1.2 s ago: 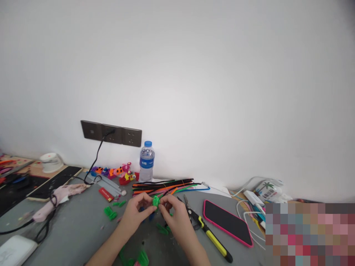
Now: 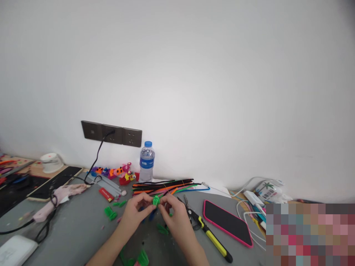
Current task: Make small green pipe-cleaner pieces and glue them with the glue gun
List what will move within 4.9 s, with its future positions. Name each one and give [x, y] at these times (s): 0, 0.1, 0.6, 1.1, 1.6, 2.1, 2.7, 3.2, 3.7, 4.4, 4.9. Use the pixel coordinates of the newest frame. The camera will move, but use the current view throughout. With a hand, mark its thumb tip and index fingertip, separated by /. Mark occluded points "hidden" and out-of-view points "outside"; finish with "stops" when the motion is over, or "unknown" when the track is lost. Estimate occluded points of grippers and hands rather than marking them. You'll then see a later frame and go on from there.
folded green pipe-cleaner figure: [156, 200] [156, 200] [156, 200] [155, 199] [153, 197] [154, 199] [124, 181] [132, 184] [135, 185] [150, 194] [152, 198]
left hand: [155, 206]/[153, 205] [155, 205]/[153, 204] [155, 205]/[154, 204] [155, 204]/[154, 200] [153, 197]/[149, 201] [154, 199]/[150, 202] [122, 180]/[123, 179] [130, 184]/[130, 183] [134, 185]/[132, 183] [147, 194]/[143, 196] [152, 198]/[149, 196]
right hand: [162, 205]/[160, 209] [162, 205]/[160, 209] [163, 206]/[159, 210] [163, 204]/[160, 207] [160, 205]/[158, 203] [162, 203]/[158, 202] [193, 188]/[191, 186] [202, 187]/[199, 185] [195, 187]/[192, 185] [162, 202]/[161, 193] [159, 201]/[157, 200]

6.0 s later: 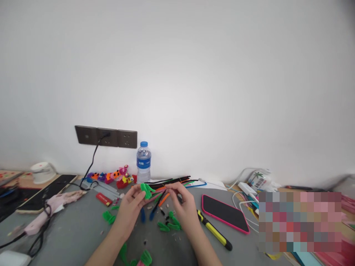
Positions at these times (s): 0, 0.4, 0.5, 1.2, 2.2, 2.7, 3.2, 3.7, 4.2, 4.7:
folded green pipe-cleaner figure: [146, 191] [146, 190] [146, 190] [154, 196] [156, 199] [155, 199] [144, 187] [148, 190] [154, 196] [153, 196]
small green pipe-cleaner piece: hidden hidden hidden [166, 189] [158, 197] [159, 196] [161, 198] hidden hidden hidden
left hand: [146, 191]/[144, 187] [144, 190]/[143, 187] [145, 189]/[143, 187] [153, 196]/[151, 194] [158, 200]/[154, 198] [156, 199]/[153, 197] [145, 188]/[141, 188] [148, 190]/[145, 189] [153, 196]/[151, 193] [154, 197]/[153, 194]
right hand: [170, 189]/[165, 189] [165, 208]/[154, 206] [165, 207]/[154, 205] [166, 192]/[167, 192] [157, 199]/[161, 205] [159, 198]/[162, 203] [165, 199]/[165, 198] [166, 190]/[165, 186] [160, 199]/[159, 197] [161, 199]/[158, 200]

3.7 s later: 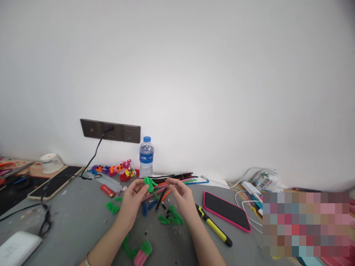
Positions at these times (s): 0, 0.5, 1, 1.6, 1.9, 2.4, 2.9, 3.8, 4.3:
folded green pipe-cleaner figure: [150, 184] [155, 190] stops
left hand: [150, 184]/[147, 183] [155, 190]/[153, 187] [156, 191]/[155, 188] [157, 194]/[155, 189] [157, 195]/[157, 191] [157, 196]/[156, 191] [158, 196]/[155, 193] stops
right hand: [168, 185]/[166, 181] [161, 193]/[160, 191] [163, 193]/[159, 194] [164, 193]/[160, 196] stops

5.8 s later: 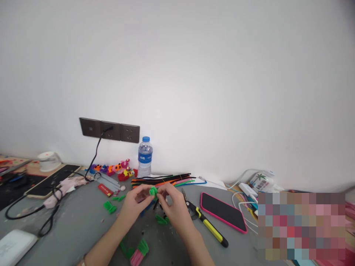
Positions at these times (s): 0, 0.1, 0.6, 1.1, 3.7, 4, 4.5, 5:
folded green pipe-cleaner figure: [153, 191] [152, 191] [151, 190] [152, 191] [160, 200] [154, 192] [151, 188] [146, 181]
pink glue gun: [66, 188] [66, 188] [66, 188] [66, 188] [63, 188] [65, 187] [58, 172] [164, 172]
left hand: [154, 196]/[154, 190] [154, 195]/[154, 189] [152, 191]/[153, 185] [154, 193]/[151, 190] [161, 202]/[160, 199] [155, 194]/[154, 192] [152, 189]/[151, 188] [147, 181]/[147, 179]
right hand: [160, 194]/[157, 197] [160, 195]/[156, 195] [160, 193]/[156, 192] [159, 195]/[157, 199] [48, 221]/[49, 201] [43, 210]/[54, 205] [56, 182]/[71, 172] [155, 178]/[146, 198]

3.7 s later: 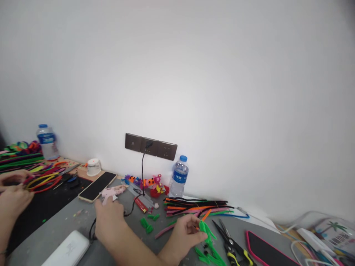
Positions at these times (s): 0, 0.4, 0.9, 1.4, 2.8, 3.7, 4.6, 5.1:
folded green pipe-cleaner figure: [206, 231] [197, 219] [193, 213] [186, 204] [182, 201] [181, 201] [179, 199] [182, 202]
pink glue gun: [110, 194] [111, 193] [122, 184] [219, 201] [212, 223] [213, 223] [214, 222] [227, 222]
left hand: [207, 234]/[206, 230] [200, 222]/[195, 218] [196, 215]/[194, 213] [189, 204]/[185, 201] [186, 203]/[183, 200] [184, 203]/[179, 199] [181, 201]/[177, 197] [184, 203]/[180, 199]
right hand: [97, 226]/[98, 205] [94, 213]/[100, 209] [123, 194]/[128, 185] [218, 210]/[209, 231] [211, 229]/[199, 233] [212, 228]/[200, 237] [212, 227]/[204, 242] [231, 228]/[206, 231]

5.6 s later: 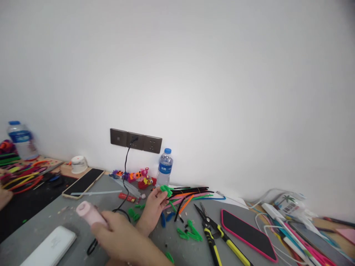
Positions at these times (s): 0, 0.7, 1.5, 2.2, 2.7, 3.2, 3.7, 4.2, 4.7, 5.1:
folded green pipe-cleaner figure: [166, 191] [165, 190] [165, 187] [169, 192] [158, 187] [174, 198] [176, 200] stops
pink glue gun: [92, 216] [81, 207] [85, 208] stops
left hand: [168, 192]/[164, 191] [167, 190]/[164, 189] [166, 189]/[164, 191] [170, 193]/[168, 191] [159, 187]/[158, 186] [175, 198]/[172, 196] [177, 200]/[174, 198] stops
right hand: [97, 226]/[94, 237] [95, 211]/[98, 198] [166, 199]/[162, 200] [184, 201]/[181, 202] [188, 199]/[187, 203] [184, 203]/[183, 204] [184, 205]/[182, 209] [182, 206]/[181, 211] stops

